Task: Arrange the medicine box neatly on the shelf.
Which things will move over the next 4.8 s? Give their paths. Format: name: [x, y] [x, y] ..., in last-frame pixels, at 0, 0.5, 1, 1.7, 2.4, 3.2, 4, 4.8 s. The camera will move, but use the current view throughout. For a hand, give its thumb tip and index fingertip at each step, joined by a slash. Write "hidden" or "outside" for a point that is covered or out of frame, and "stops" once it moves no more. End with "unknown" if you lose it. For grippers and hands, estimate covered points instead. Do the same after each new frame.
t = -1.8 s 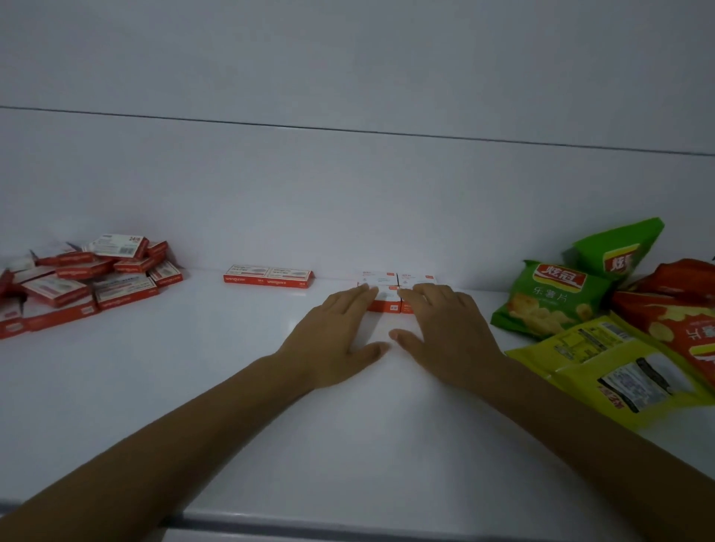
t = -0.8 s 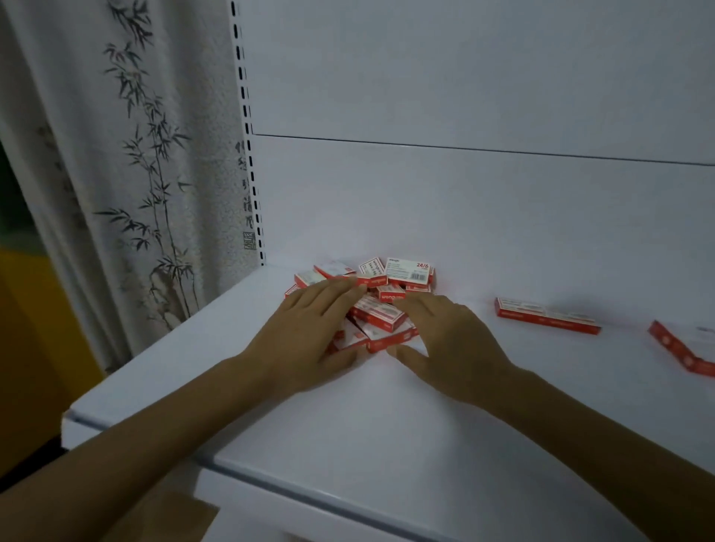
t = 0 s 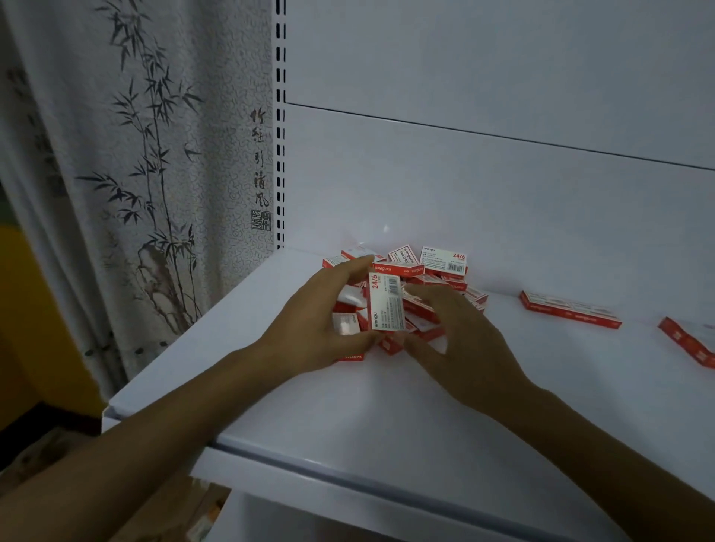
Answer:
small red and white printed box: [387, 302] [452, 294] [436, 289] [444, 294] [513, 286] [642, 365] [592, 341] [572, 315]
left hand: [381, 334]/[381, 257] [430, 312]/[434, 259] [424, 274]/[444, 289] [418, 284]/[438, 277] [489, 279]/[499, 273] [660, 405]/[599, 304] [619, 378]/[578, 313] [605, 364]/[567, 314]
right hand: [391, 332]/[402, 280] [460, 292]/[440, 283] [442, 305]/[443, 281] [467, 319]/[480, 277] [513, 299]/[489, 295] [630, 351]/[607, 340] [627, 364]/[582, 334] [598, 347]/[573, 313]

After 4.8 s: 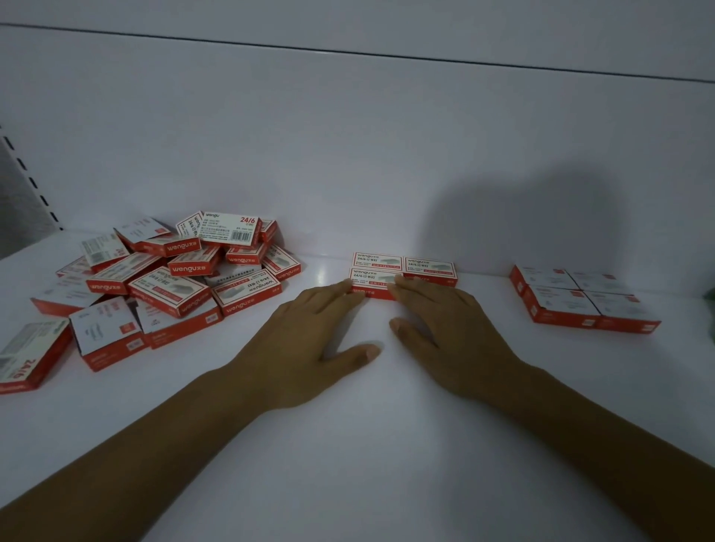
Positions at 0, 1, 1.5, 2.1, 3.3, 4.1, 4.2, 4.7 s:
small red and white printed box: [169, 291] [169, 291] [181, 287] [235, 299] [446, 342] [430, 290] stops
left hand: [377, 346]/[370, 280] [273, 337]/[264, 252] [164, 352]/[142, 285] [227, 332]/[208, 247] [448, 371]/[428, 299] [419, 328]/[405, 286] stops
right hand: [395, 319]/[388, 277] [291, 318]/[292, 242] [156, 316]/[186, 275] [227, 341]/[246, 286] [463, 363]/[462, 310] [432, 313]/[429, 284] [433, 311]/[429, 284] [433, 316]/[432, 296]

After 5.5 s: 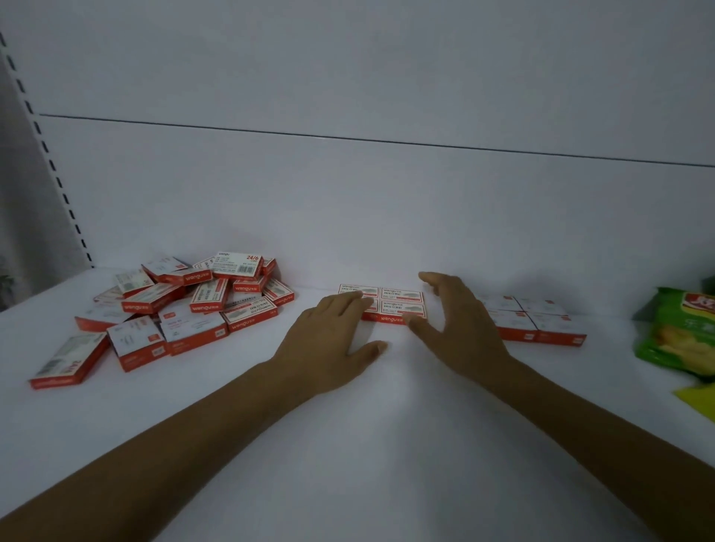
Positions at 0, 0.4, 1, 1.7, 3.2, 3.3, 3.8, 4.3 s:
white box with red sides: [137, 342] [137, 342] [143, 337] [137, 363] [535, 414] [533, 416] [517, 355] [510, 344]
left hand: [386, 341]/[373, 292] [265, 347]/[275, 297] [38, 386]/[88, 313] [30, 385]/[78, 321] [547, 449]/[545, 339] [551, 457]/[543, 343] [538, 430]/[518, 340] [523, 418]/[507, 335]
right hand: [403, 316]/[420, 275] [279, 312]/[297, 267] [73, 359]/[118, 317] [52, 389]/[121, 345] [555, 451]/[548, 384] [571, 462]/[552, 412] [539, 373]/[538, 356] [524, 364]/[519, 331]

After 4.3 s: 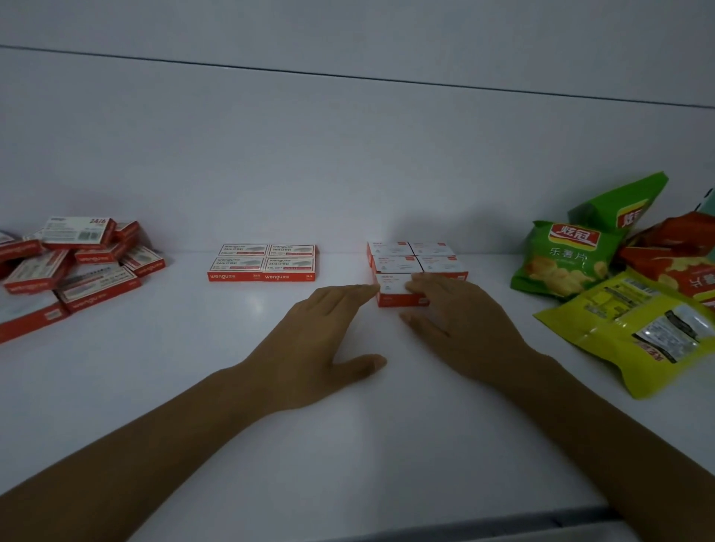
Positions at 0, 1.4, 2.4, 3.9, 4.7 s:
white box with red sides: [26, 315] [26, 315] [17, 342] outside [495, 360]
left hand: [388, 359]/[382, 279] [158, 349]/[152, 255] outside outside [477, 401]/[473, 297]
right hand: [403, 306]/[404, 275] [182, 322]/[209, 261] outside/[3, 293] outside [486, 385]/[502, 316]

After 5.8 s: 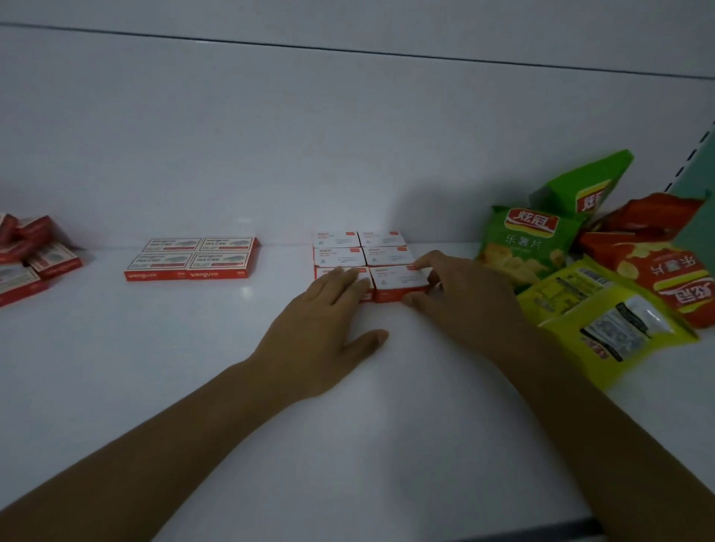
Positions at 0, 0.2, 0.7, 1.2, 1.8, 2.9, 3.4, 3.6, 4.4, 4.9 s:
small red and white printed box: outside outside outside outside hidden outside outside outside outside [53, 318]
left hand: [389, 328]/[371, 266] [394, 331]/[372, 266] [388, 328]/[364, 265] [254, 351]/[252, 271] outside outside outside outside [37, 313]/[59, 302] [91, 323]/[105, 268]
right hand: [399, 286]/[412, 254] [400, 286]/[412, 257] [404, 290]/[411, 263] [294, 335]/[319, 264] outside outside outside outside [31, 277]/[44, 254] [98, 308]/[120, 282]

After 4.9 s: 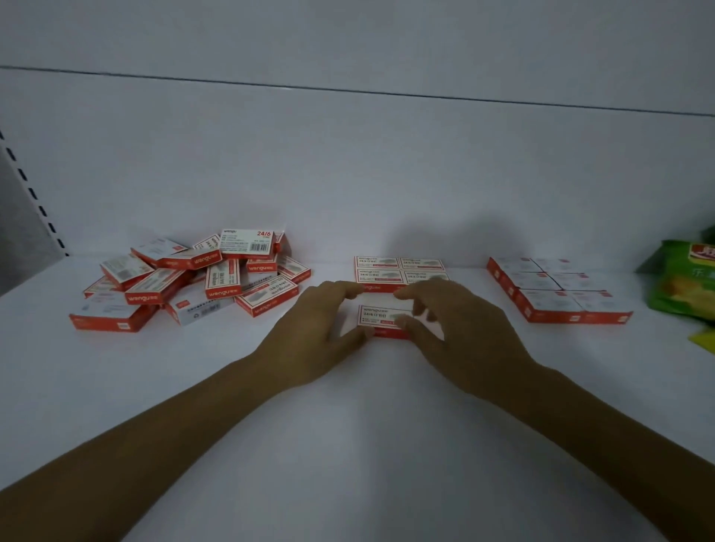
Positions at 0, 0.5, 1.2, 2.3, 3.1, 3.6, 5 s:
small red and white printed box: [385, 321] [375, 296] [379, 297] [395, 296] stops
small red and white printed box: [267, 295] [267, 295] [267, 295] [262, 311] [254, 280] [233, 316] [458, 310]
left hand: [373, 327]/[369, 281] [374, 338]/[376, 295] [383, 329]/[372, 281] [229, 316]/[240, 270] [212, 280]/[229, 275] [205, 278]/[224, 273] [434, 302]/[423, 284]
right hand: [396, 315]/[395, 294] [386, 313]/[378, 298] [390, 303]/[382, 294] [249, 325]/[276, 295] [216, 310]/[252, 271] [182, 345]/[216, 250] [456, 333]/[470, 286]

